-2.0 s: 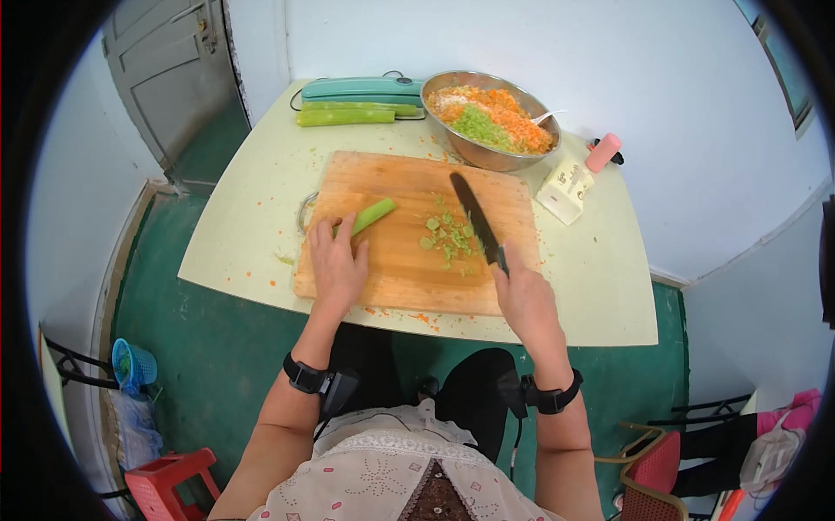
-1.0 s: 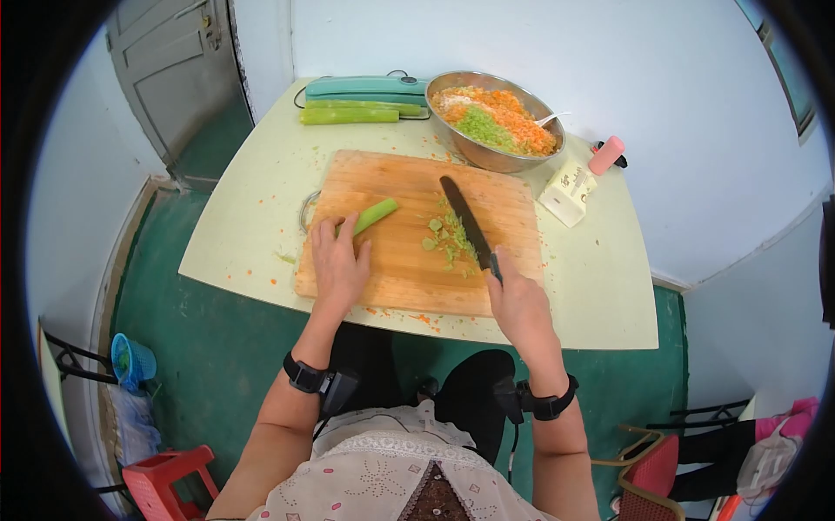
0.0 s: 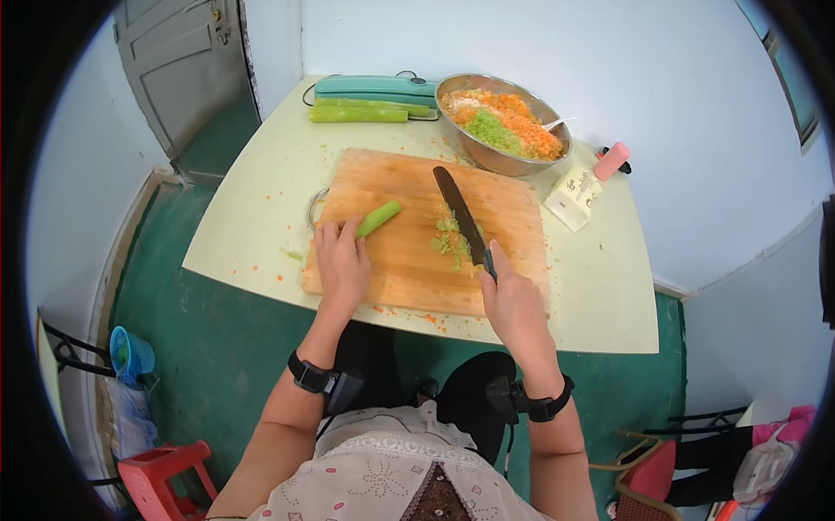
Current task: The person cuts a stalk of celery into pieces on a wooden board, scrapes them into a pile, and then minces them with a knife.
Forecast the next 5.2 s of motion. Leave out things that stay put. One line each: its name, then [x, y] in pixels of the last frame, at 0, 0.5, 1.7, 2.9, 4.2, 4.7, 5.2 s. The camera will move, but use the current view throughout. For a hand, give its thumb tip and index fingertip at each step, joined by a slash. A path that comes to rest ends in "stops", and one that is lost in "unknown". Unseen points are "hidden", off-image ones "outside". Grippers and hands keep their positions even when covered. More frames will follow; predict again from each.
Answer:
black kitchen knife: [467, 224] [467, 226] [450, 234] [456, 237] [473, 239] [465, 241] [463, 239]
right hand: [483, 278]/[497, 246] [483, 282]/[497, 248] [472, 288]/[485, 258] [476, 288]/[490, 257] [492, 289]/[503, 260] [487, 288]/[499, 259] [484, 291]/[496, 260]

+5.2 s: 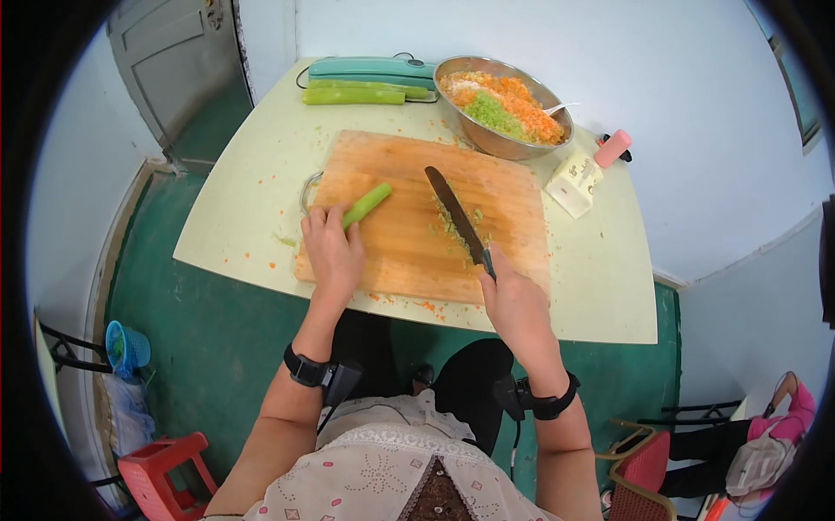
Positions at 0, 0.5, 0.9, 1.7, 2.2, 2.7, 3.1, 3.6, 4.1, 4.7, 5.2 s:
black kitchen knife: [463, 224] [477, 212] [471, 222] [475, 225] [473, 227] [477, 229] [473, 230] [477, 219] [456, 230] [483, 217] [484, 212]
right hand: [485, 278]/[497, 246] [500, 268]/[507, 232] [502, 272]/[507, 237] [500, 275]/[508, 241] [498, 275]/[507, 242] [500, 275]/[509, 242] [494, 284]/[503, 253] [498, 267]/[506, 237] [482, 279]/[488, 263] [502, 266]/[514, 245] [499, 265]/[513, 241]

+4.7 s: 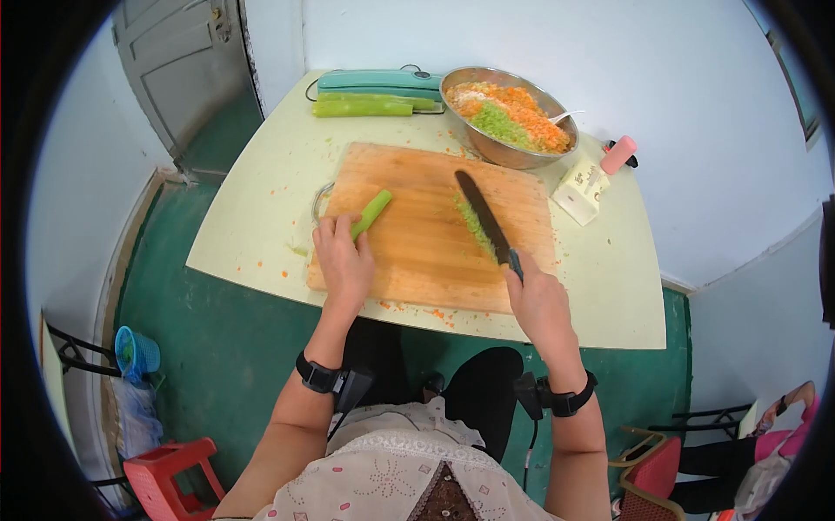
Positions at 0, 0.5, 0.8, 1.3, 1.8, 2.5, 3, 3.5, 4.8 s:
right hand: [510, 273]/[521, 253] [506, 272]/[520, 249] [505, 272]/[519, 248] [504, 273]/[519, 248] [508, 270]/[519, 242] [537, 259]/[539, 241] [532, 269]/[532, 250] [534, 260]/[534, 242] [532, 236]/[530, 220]

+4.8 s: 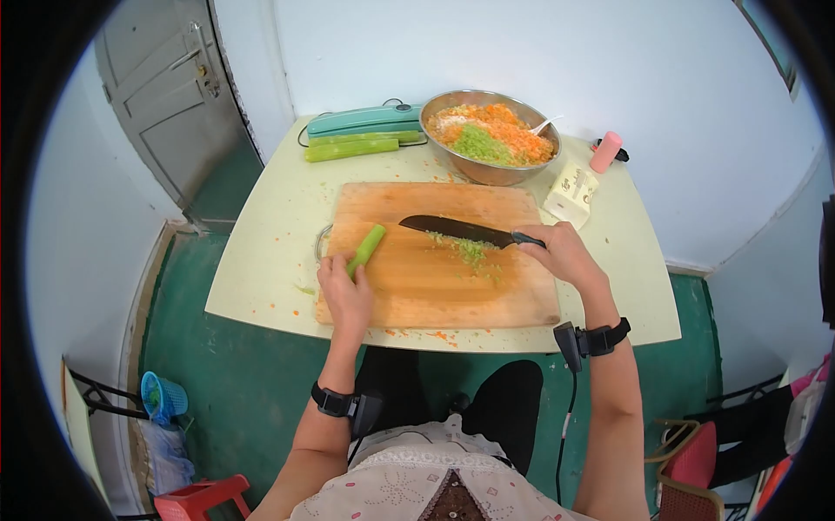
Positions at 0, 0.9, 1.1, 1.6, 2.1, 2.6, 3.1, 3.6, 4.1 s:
black kitchen knife: [474, 232] [473, 238] [476, 240] [480, 236] [481, 234] [488, 216] [486, 221] [473, 223] [462, 228]
right hand: [521, 249]/[517, 233] [521, 259]/[517, 244] [522, 259]/[520, 244] [527, 256]/[525, 240] [527, 252]/[524, 235] [531, 240]/[528, 223] [528, 238]/[525, 222] [517, 248]/[516, 227] [484, 277]/[496, 246]

